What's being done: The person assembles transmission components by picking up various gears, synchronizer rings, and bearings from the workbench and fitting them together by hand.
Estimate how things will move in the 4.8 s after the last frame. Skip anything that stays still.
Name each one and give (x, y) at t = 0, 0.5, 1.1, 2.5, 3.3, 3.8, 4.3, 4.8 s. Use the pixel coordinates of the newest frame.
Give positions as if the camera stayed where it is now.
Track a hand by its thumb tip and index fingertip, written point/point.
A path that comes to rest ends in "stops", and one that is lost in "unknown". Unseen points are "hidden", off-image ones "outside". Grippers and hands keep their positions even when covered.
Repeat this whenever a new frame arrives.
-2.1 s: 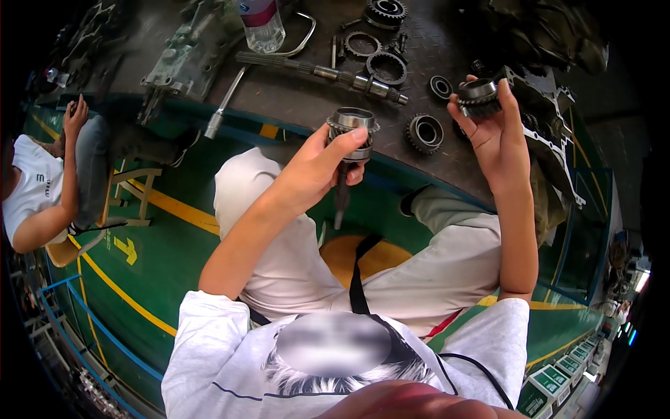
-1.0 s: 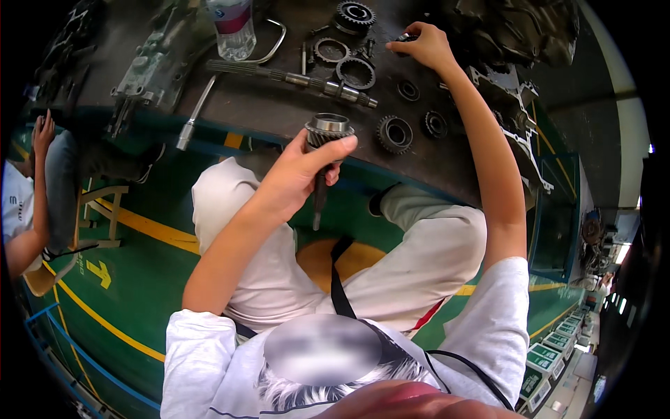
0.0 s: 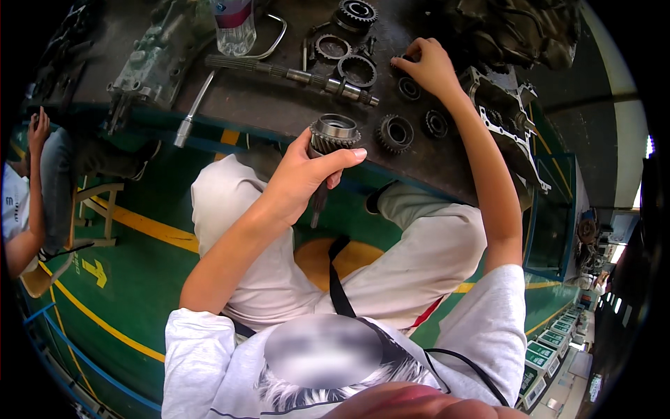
input shaft with helical gear head: (334, 141) (341, 151) (368, 167) (358, 163) (361, 193) (354, 182) (346, 187) (346, 198)
large helical gear: (395, 133) (399, 128) (390, 144) (441, 149) (390, 190) (391, 175) (385, 187) (385, 194)
left hand: (362, 155)/(346, 143) (372, 168)/(356, 146) (394, 194)/(383, 168) (380, 188)/(370, 153) (369, 216)/(372, 173) (384, 216)/(381, 159) (379, 215)/(377, 163) (384, 230)/(390, 177)
right hand: (393, 72)/(412, 65) (401, 140)/(404, 109) (400, 147)/(386, 123) (409, 186)/(441, 106) (400, 213)/(384, 159) (382, 211)/(391, 137) (374, 219)/(389, 148) (377, 86)/(384, 64)

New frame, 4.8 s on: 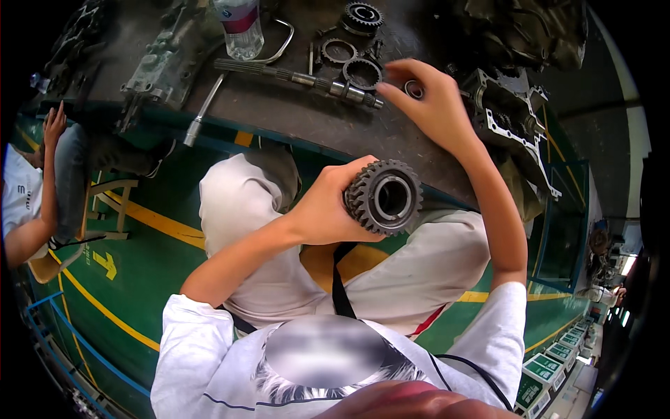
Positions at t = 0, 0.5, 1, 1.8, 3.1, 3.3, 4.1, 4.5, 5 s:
input shaft with helical gear head: (350, 199) (342, 189) (350, 177) (348, 180) (320, 178) (320, 181) (332, 178) (347, 179) (348, 185)
large helical gear: (386, 196) (382, 181) (380, 167) (384, 169) (354, 167) (351, 170) (364, 163) (367, 170) (367, 179)
brass synchronizer ring: (338, 51) (340, 49) (385, 164) (405, 95) (418, 145) (413, 148) stops
dark toothed synchronizer hub: hidden hidden hidden hidden hidden hidden (444, 126) (392, 174) (400, 175)
left hand: (385, 232)/(393, 179) (383, 216)/(382, 169) (388, 204)/(384, 154) (391, 207)/(388, 158) (367, 203)/(361, 158) (364, 204)/(361, 164) (376, 201)/(370, 162) (383, 205)/(381, 163) (386, 216)/(384, 165)
right hand: (383, 90)/(390, 68) (335, 60)/(346, 38) (404, 195)/(393, 110) (400, 120)/(414, 69) (413, 156)/(421, 122) (408, 162)/(415, 127) (439, 133)/(447, 108) (391, 204)/(396, 141) (380, 210)/(397, 138)

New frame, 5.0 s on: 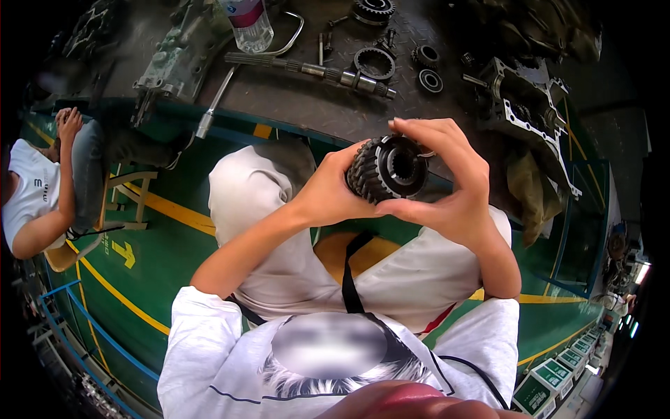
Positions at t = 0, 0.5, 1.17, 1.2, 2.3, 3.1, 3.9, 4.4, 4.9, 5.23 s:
input shaft with helical gear head: (355, 176) (335, 171) (330, 168) (331, 168) (326, 167) (331, 168) (333, 169) (331, 169) (327, 159) (327, 160)
small helical gear: (425, 56) (425, 56) (425, 56) (425, 56) (472, 91) (457, 114) (462, 142) stops
large helical gear: (374, 170) (367, 159) (367, 156) (368, 155) (361, 153) (367, 157) (368, 156) (366, 153) (358, 141) (354, 138)
dark toothed synchronizer hub: (400, 166) (459, 111) (448, 108) (449, 107) (445, 111) stops
small cylindrical needle bearing: (468, 60) (468, 60) (468, 60) (468, 60) (468, 60) (468, 60) (468, 60) (467, 56) (458, 44) (424, 80)
left hand: (394, 209)/(392, 155) (380, 194)/(375, 148) (376, 191)/(370, 144) (377, 191)/(371, 144) (374, 189)/(367, 145) (379, 192)/(373, 146) (380, 192)/(373, 148) (380, 189)/(373, 144) (373, 180)/(367, 146) (371, 177)/(364, 145)
right hand: (384, 202)/(399, 126) (442, 121)/(460, 90) (436, 112)/(450, 90) (435, 107)/(450, 85) (490, 76)/(463, 69) (447, 123)/(453, 96) (453, 152)/(464, 123) (468, 61)/(477, 51) (463, 51)/(465, 45) (427, 95)/(434, 84)

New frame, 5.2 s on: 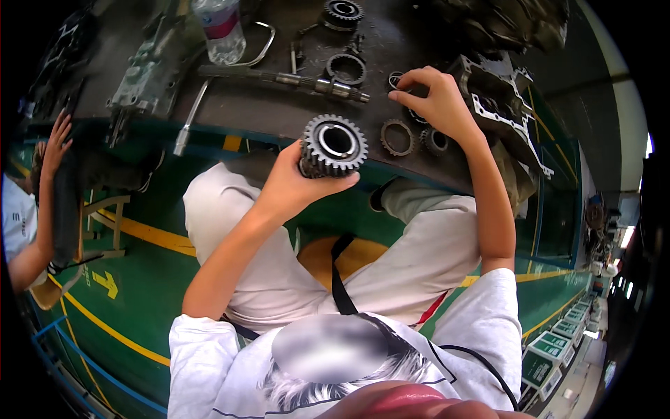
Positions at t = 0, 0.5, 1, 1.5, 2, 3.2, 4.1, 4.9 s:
input shaft with helical gear head: (310, 167) (309, 168) (309, 172) (311, 169) (308, 168) (343, 186) (345, 182) (341, 164)
large helical gear: (335, 144) (334, 144) (338, 149) (340, 148) (337, 146) (380, 183) (440, 159) (469, 160)
small cylindrical needle bearing: (397, 82) (434, 108) (428, 106) (424, 105) (385, 110) stops
left hand: (356, 180)/(344, 149) (353, 181)/(343, 153) (356, 184)/(345, 154) (357, 185)/(347, 151) (355, 182)/(344, 148) (364, 210)/(357, 173) (361, 203)/(357, 170) (367, 182)/(353, 158)
right hand: (400, 96)/(406, 85) (431, 121)/(438, 117) (424, 117)/(431, 105) (419, 116)/(423, 100) (397, 88)/(405, 74) (375, 210)/(369, 152) (424, 182)/(432, 144) (452, 162)/(473, 154)

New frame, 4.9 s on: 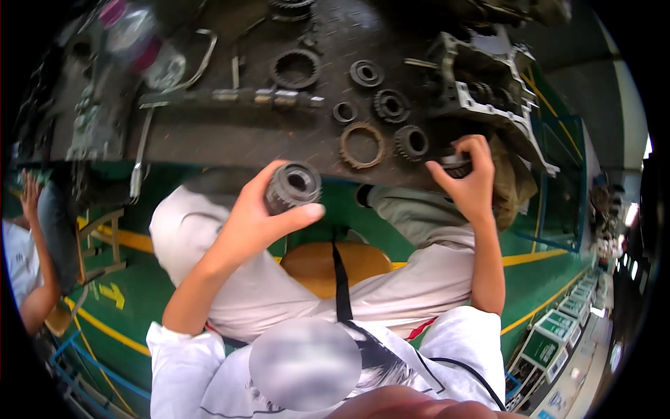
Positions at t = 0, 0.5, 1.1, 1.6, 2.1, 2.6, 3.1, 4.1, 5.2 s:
input shaft with helical gear head: (292, 190) (290, 178) (289, 178) (286, 178) (284, 179) (273, 180) stops
brass synchronizer ring: (361, 146) (361, 146) (361, 146) (361, 146) (361, 146) (458, 140) (454, 161) stops
left hand: (321, 211)/(309, 178) (312, 196)/(301, 174) (310, 194)/(299, 175) (308, 198)/(300, 176) (304, 197)/(295, 176) (294, 197)/(283, 172) stops
right hand: (437, 164)/(462, 156) (434, 154)/(459, 153) (432, 154)/(457, 149) (431, 165)/(454, 168) (385, 178)/(389, 161) (474, 156)/(464, 147) (454, 180)/(459, 175) (445, 177)/(458, 139) (439, 173)/(465, 170)

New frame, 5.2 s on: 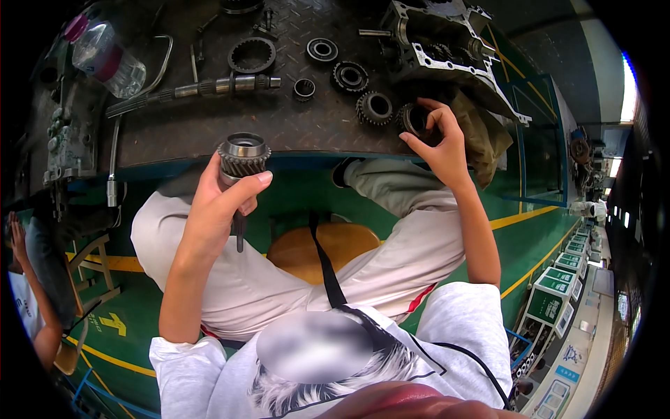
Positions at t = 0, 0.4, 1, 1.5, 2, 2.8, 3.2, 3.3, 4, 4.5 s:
small helical gear: (375, 108) (375, 108) (375, 108) (375, 108) (377, 108) (379, 107) (363, 123) (362, 120) (342, 116) (330, 119)
large helical gear: (415, 123) (417, 123) (415, 122) (393, 120) (333, 123) stops
brass synchronizer ring: (419, 119) (421, 121) (418, 120) (397, 118) (336, 122) stops
right hand: (408, 136)/(434, 130) (407, 136)/(426, 107) (405, 135)/(425, 103) (378, 140)/(399, 90) (325, 147)/(331, 90) (377, 125)/(391, 94) (369, 145)/(364, 101) (368, 143)/(363, 99) (357, 136)/(344, 92) (348, 139)/(330, 95)

